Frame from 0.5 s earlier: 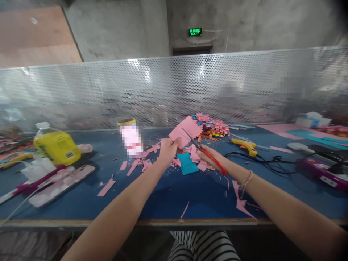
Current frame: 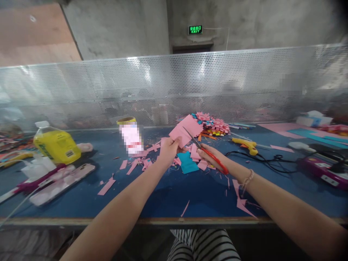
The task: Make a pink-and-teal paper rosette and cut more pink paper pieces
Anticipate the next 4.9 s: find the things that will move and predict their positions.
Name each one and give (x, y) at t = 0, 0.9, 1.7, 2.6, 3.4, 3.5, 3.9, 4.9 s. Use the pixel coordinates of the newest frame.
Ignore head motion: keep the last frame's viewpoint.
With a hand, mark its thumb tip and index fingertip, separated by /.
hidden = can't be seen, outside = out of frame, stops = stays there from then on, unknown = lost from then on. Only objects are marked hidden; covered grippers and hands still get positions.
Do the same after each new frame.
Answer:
pink paper sheet: (185, 130) (185, 131) (187, 134) (191, 136) (194, 139) stops
left hand: (183, 138)/(183, 142) (183, 137)/(184, 140) (184, 139)/(185, 144) (190, 142)/(190, 147) (192, 145)/(191, 150) stops

